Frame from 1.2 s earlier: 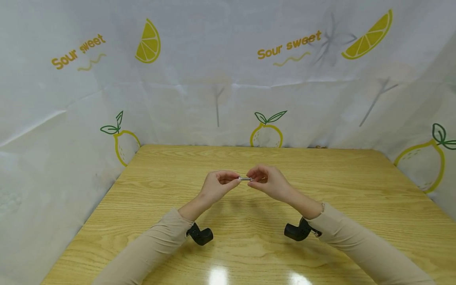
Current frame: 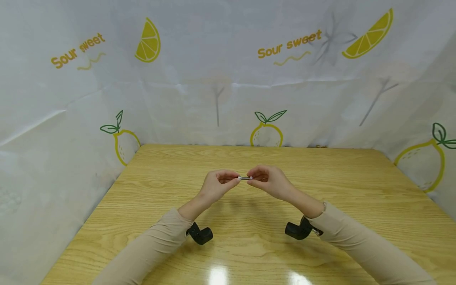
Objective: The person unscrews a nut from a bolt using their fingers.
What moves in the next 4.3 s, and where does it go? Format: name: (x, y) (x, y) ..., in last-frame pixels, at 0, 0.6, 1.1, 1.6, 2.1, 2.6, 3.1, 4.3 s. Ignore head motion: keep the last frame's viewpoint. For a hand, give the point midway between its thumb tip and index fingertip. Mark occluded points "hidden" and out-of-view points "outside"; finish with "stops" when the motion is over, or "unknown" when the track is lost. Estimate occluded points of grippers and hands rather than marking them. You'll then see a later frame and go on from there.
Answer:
silver metal bolt: (244, 178) (244, 178) (244, 179) (244, 179) (243, 179) (241, 180) (236, 182) (232, 194)
small silver hex nut: (251, 178) (252, 179) (251, 179) (252, 178) (252, 178) (254, 179) (260, 185) (266, 197)
left hand: (245, 179) (245, 179) (245, 180) (245, 180) (244, 179) (242, 181) (238, 184) (234, 195)
right hand: (253, 180) (254, 181) (254, 183) (253, 182) (253, 181) (257, 182) (263, 187) (271, 200)

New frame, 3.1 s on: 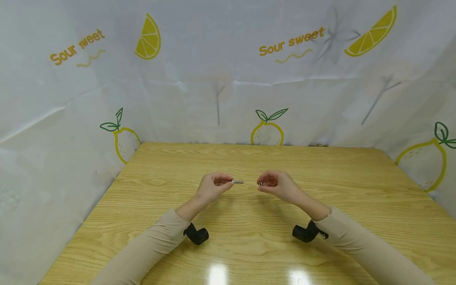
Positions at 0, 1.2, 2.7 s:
silver metal bolt: (237, 181) (233, 193) (233, 198)
small silver hex nut: (261, 184) (267, 196) (266, 198)
left hand: (239, 182) (234, 193) (235, 198)
right hand: (264, 186) (271, 199) (270, 199)

